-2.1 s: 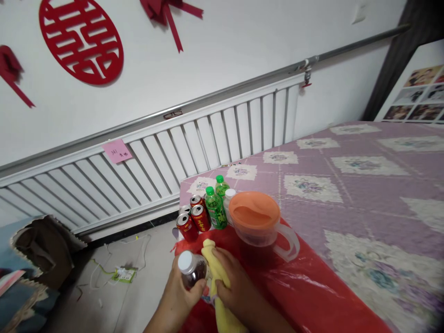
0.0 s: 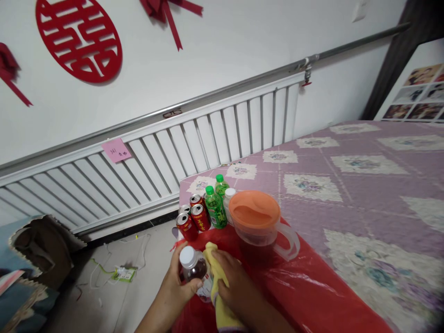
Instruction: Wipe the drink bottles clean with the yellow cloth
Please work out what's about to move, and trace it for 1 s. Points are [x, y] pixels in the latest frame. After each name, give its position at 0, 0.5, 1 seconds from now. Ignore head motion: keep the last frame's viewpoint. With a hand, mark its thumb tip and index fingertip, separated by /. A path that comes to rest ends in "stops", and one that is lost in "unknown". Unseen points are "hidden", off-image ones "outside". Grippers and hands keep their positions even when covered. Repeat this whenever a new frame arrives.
left hand: [201, 279]/[189, 246] [199, 281]/[200, 247] [203, 276]/[193, 250]

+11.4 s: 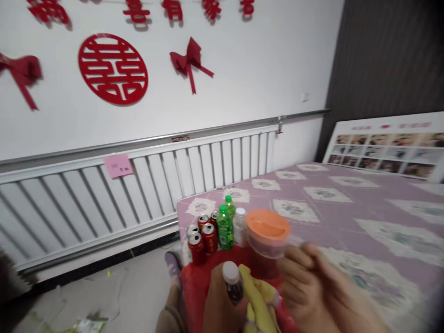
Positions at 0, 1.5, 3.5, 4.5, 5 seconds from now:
brown tea bottle with white cap: [234, 289] [234, 290] hidden [225, 276] [230, 288]
yellow cloth: [258, 301] [256, 318] [227, 275] [238, 274] [249, 275]
right hand: [306, 252]/[300, 252] [260, 321]/[254, 272] [234, 288]/[226, 248] [235, 284]/[236, 247] [240, 269]/[241, 248]

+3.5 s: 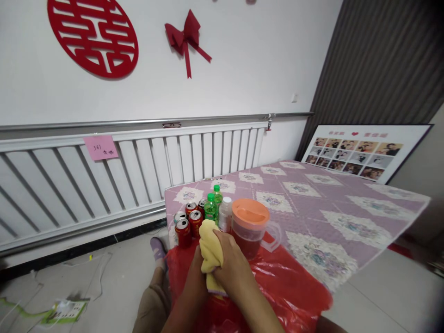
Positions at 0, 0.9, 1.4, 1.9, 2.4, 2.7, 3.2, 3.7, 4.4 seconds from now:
brown tea bottle with white cap: hidden [210, 255] [213, 264] [212, 263] [212, 259] [211, 257] [211, 257] [212, 262] [208, 262]
yellow cloth: [212, 253] [222, 253] [230, 253] [225, 247] [230, 269] [227, 266] [226, 270] [228, 267] [224, 264]
right hand: [216, 265]/[212, 230] [218, 261]/[221, 230] [223, 248]/[225, 231] [220, 241]/[220, 229] [226, 265]/[230, 245] [224, 265]/[230, 241] [222, 274]/[229, 246] [224, 266]/[228, 243] [224, 271]/[227, 243]

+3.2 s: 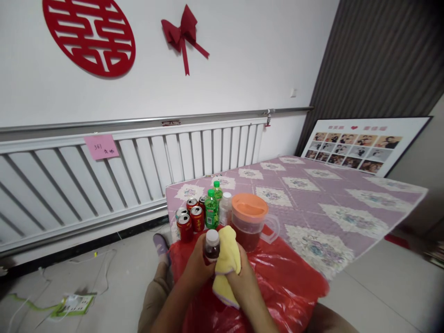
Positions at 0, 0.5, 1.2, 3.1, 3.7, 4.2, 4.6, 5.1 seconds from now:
yellow cloth: [227, 261] [229, 258] [225, 255] [223, 258] [222, 271] [220, 270] [221, 256] [222, 267]
left hand: [222, 262]/[213, 232] [223, 269]/[214, 240] [220, 267]/[213, 240] [213, 249]/[208, 239] [210, 256]/[209, 241] [212, 252]/[208, 241] [215, 250]/[212, 239] [214, 248]/[210, 237]
right hand: [223, 264]/[229, 239] [225, 257]/[229, 236] [225, 261]/[227, 236] [223, 269]/[226, 239] [223, 272]/[223, 245] [219, 272]/[221, 247] [223, 270]/[225, 239] [222, 273]/[223, 244]

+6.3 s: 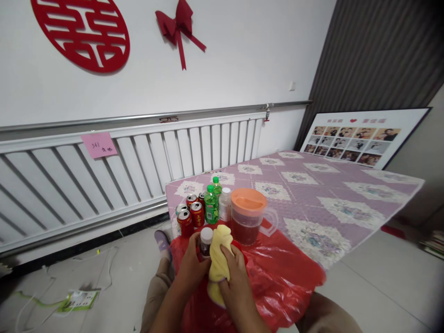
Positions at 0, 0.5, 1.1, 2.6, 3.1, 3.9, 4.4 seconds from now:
brown tea bottle with white cap: [205, 245] [207, 245] [209, 244] [208, 245] [207, 242] [195, 234] [197, 241]
yellow cloth: [219, 259] [214, 257] [222, 265] [222, 254] [219, 257] [211, 247] [216, 254]
right hand: [224, 277]/[218, 246] [223, 282]/[207, 260] [222, 254]/[215, 241] [224, 265]/[224, 236] [223, 259]/[222, 237] [213, 259]/[209, 231] [216, 250]/[213, 233]

